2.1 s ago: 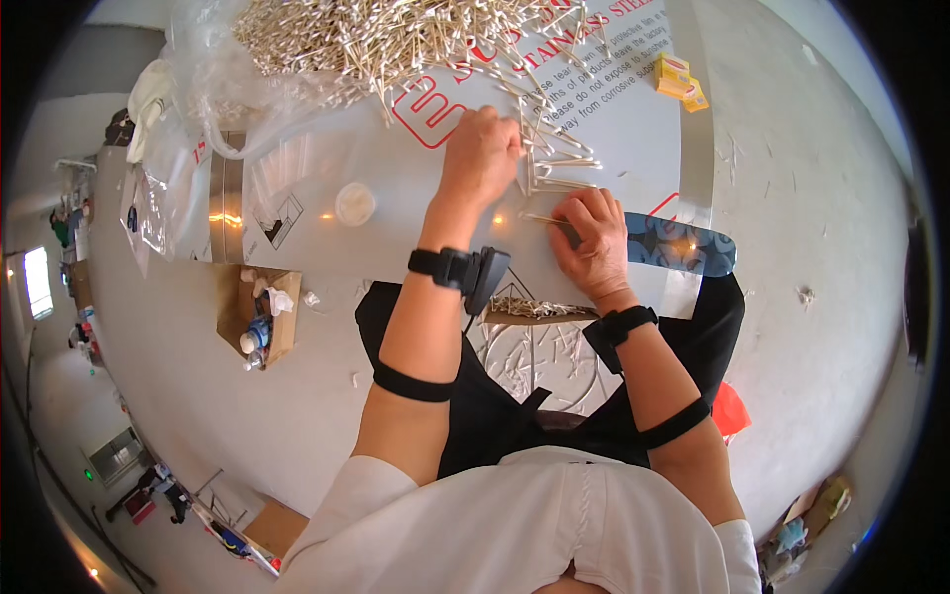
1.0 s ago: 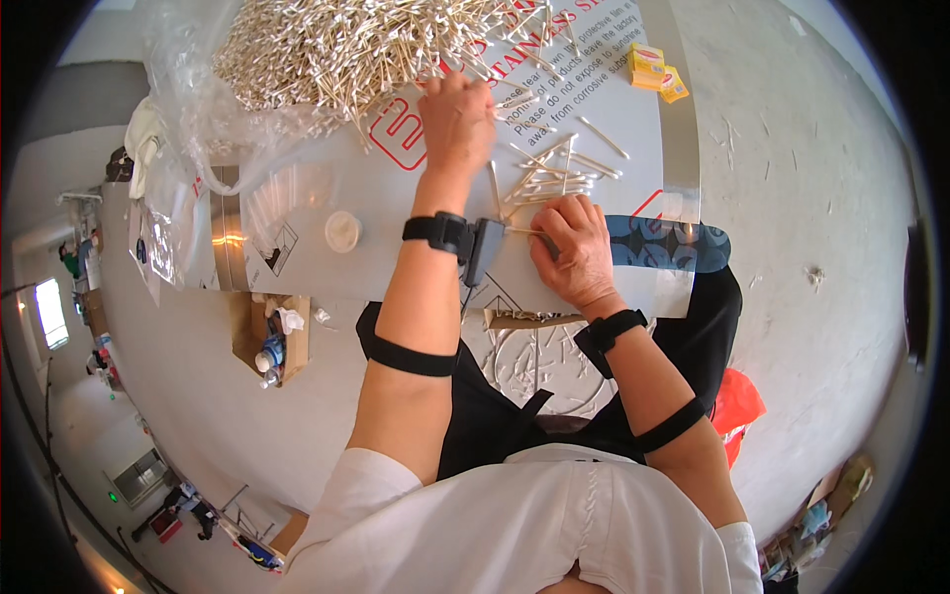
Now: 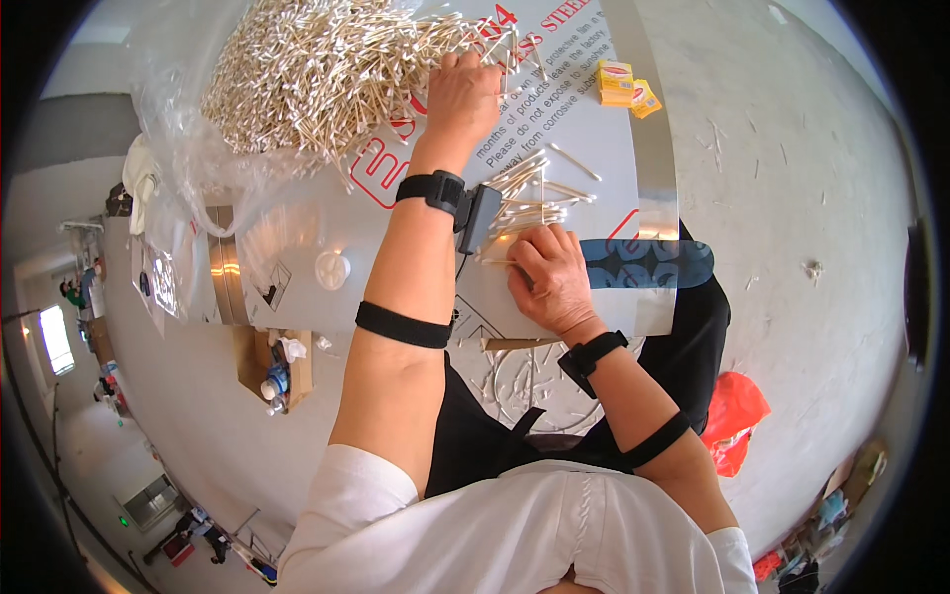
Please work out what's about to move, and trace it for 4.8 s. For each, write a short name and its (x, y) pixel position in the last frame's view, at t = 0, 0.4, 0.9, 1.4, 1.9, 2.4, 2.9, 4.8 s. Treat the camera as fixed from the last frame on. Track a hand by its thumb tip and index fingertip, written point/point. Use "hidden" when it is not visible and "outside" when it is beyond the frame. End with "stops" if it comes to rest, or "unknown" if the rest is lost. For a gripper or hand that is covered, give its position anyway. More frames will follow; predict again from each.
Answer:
left hand: (495, 93)/(495, 89) (511, 110)/(492, 113) (507, 65)/(484, 59) (482, 154)/(480, 145) (498, 222)/(485, 175) (500, 272)/(464, 225) (463, 266)/(455, 246) (508, 204)/(507, 192)
right hand: (520, 269)/(517, 259) (518, 269)/(518, 259) (519, 274)/(520, 263) (521, 267)/(520, 259) (531, 264)/(530, 246) (583, 172)/(575, 163) (564, 252)/(565, 238) (568, 278)/(571, 273)

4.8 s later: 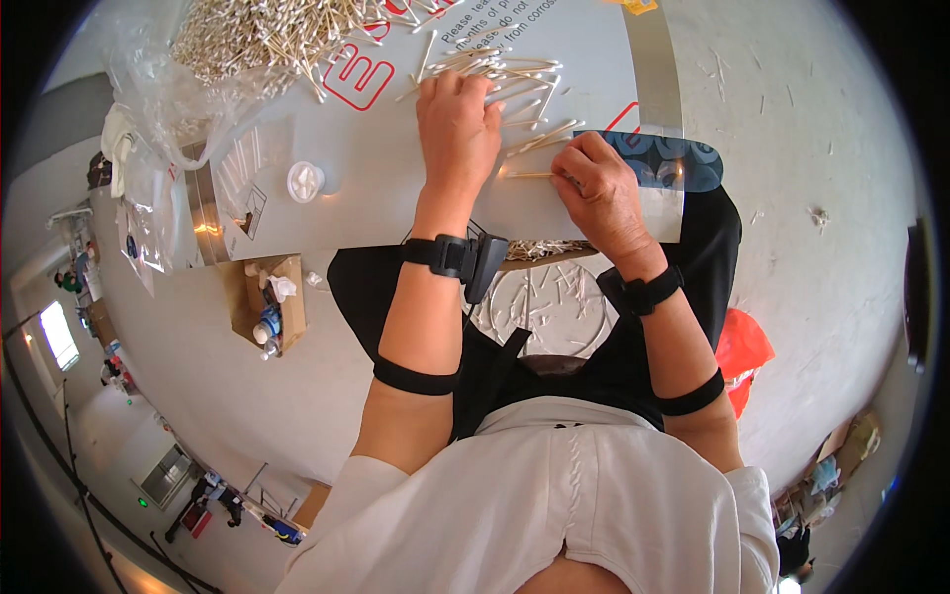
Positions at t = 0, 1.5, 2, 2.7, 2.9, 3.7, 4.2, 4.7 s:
small clear plastic bag: hidden hidden hidden hidden hidden (269, 143) (271, 133) (469, 241)
small cardboard box of cotton swabs: (543, 252) (543, 252) (543, 252) (486, 253) (489, 249) (509, 243) (511, 239) (543, 227)
left hand: (492, 102)/(489, 88) (533, 95)/(529, 90) (480, 121)/(483, 111) (294, 174)/(287, 170) (320, 170)/(311, 169) (289, 139)/(281, 146) (264, 142)/(258, 148) (458, 217)/(433, 223)
right hand: (561, 178)/(564, 172) (559, 180)/(564, 173) (560, 165)/(564, 148) (528, 247)/(526, 243) (527, 244)/(526, 242) (534, 245)/(531, 243) (526, 246)/(525, 242) (491, 242)/(519, 141)

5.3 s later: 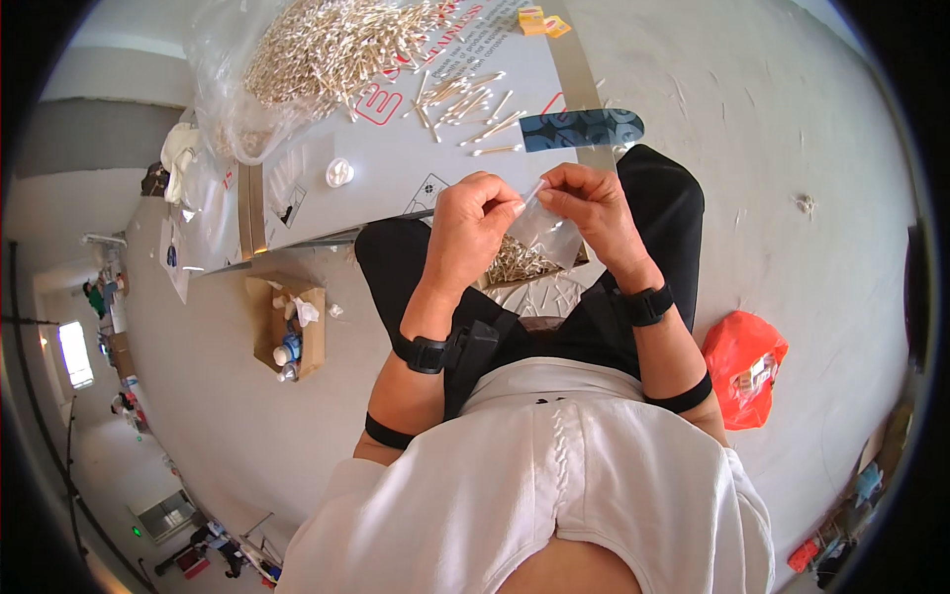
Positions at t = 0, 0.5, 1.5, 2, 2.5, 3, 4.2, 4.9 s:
small clear plastic bag: (545, 229) (599, 210) (633, 198) (641, 195) (631, 171) (662, 175) (651, 122) (633, 129)
left hand: (519, 204)/(513, 208) (584, 196)/(571, 201) (603, 198)/(595, 201) (623, 180)/(613, 183) (601, 174)/(594, 175) (633, 170)/(660, 154) (630, 115)/(629, 108) (600, 113)/(602, 111)
right hand: (541, 197)/(537, 193) (586, 192)/(587, 197) (632, 189)/(625, 194) (624, 176)/(620, 182) (623, 181)/(627, 186) (644, 191)/(655, 184) (642, 134)/(637, 140) (602, 144)/(605, 154)

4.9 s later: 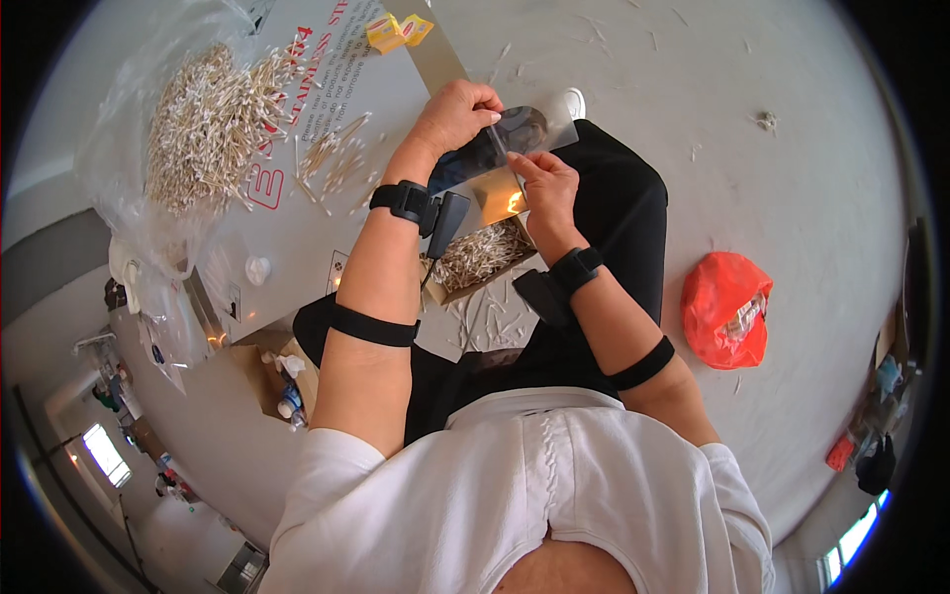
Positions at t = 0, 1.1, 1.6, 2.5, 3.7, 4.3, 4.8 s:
small clear plastic bag: (534, 132) (510, 136) stops
bunch of cotton swabs: (344, 166) (344, 166) (387, 192) (386, 204) (396, 212) (377, 210) (381, 199)
left hand: (496, 113)/(500, 107) (373, 235)/(363, 229) (390, 206)/(386, 204) (417, 220)/(376, 191) (431, 228)/(388, 194) (339, 210)/(327, 191) (358, 201)/(344, 182)
right hand: (506, 151)/(513, 161) (458, 216)/(464, 211) (418, 185)/(419, 178) (404, 192)/(396, 188) (435, 192)/(420, 187) (411, 164)/(403, 147) (409, 151)/(388, 142)

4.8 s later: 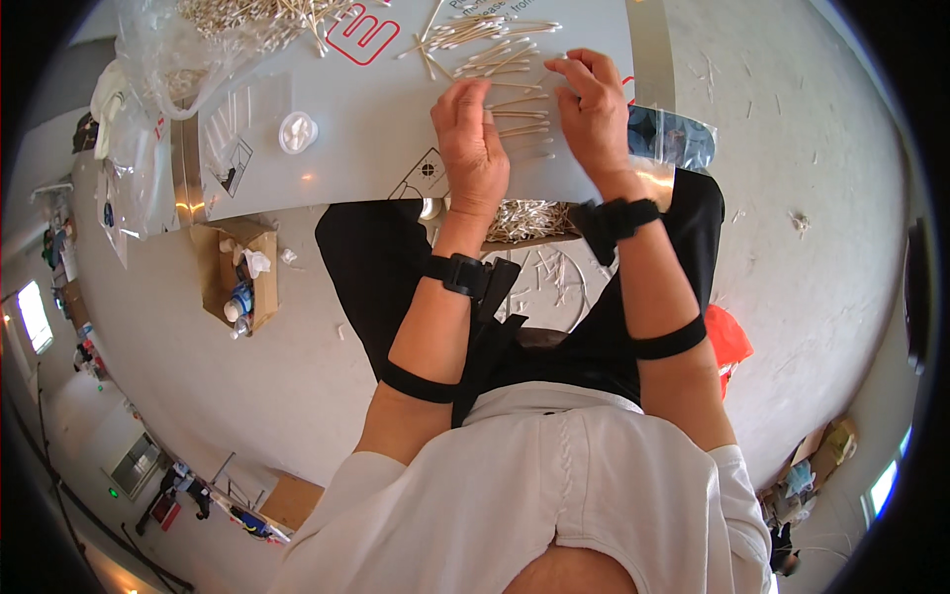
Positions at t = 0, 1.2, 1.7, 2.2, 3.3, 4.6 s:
left hand: (490, 107)/(485, 77) (481, 80)/(484, 68) (489, 88)/(493, 82) (493, 92)/(500, 85) (469, 97)/(462, 63) (486, 79)/(494, 54)
right hand: (565, 88)/(550, 66) (529, 52)/(530, 47) (541, 71)/(546, 69) (541, 43)/(546, 41) (587, 106)/(578, 79) (572, 99)/(564, 75)

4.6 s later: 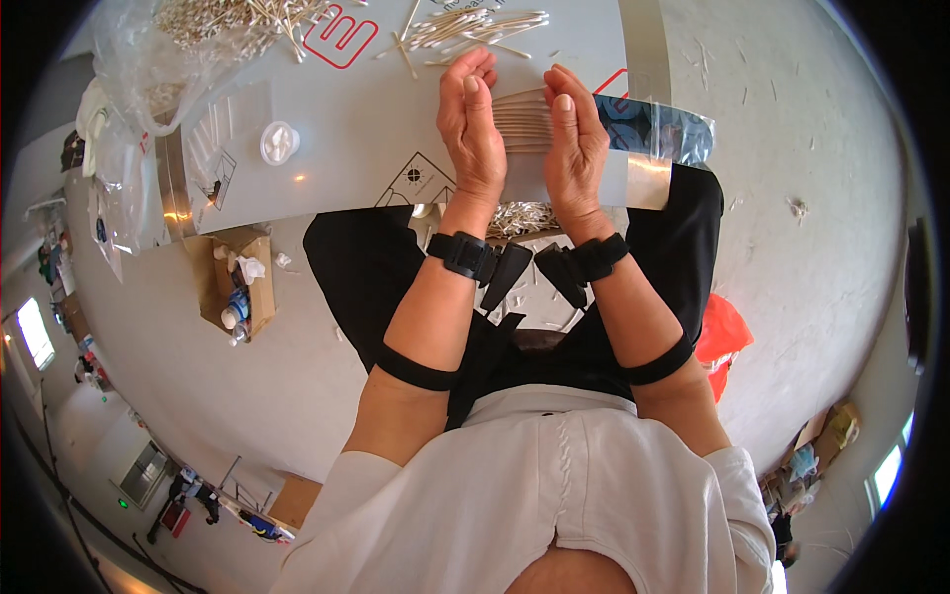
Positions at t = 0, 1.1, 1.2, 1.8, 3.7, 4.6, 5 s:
bunch of cotton swabs: (521, 120) (537, 121) (536, 122) (537, 123) (582, 117) stops
left hand: (471, 77)/(480, 50) (551, 161)/(523, 92) (552, 158)/(524, 90) (547, 163)/(520, 97) unknown
right hand: (563, 94)/(554, 69) (585, 126)/(589, 96) (584, 126)/(587, 96) (570, 153)/(572, 134) (610, 145)/(609, 135) (611, 142)/(611, 130) (611, 139)/(610, 126)

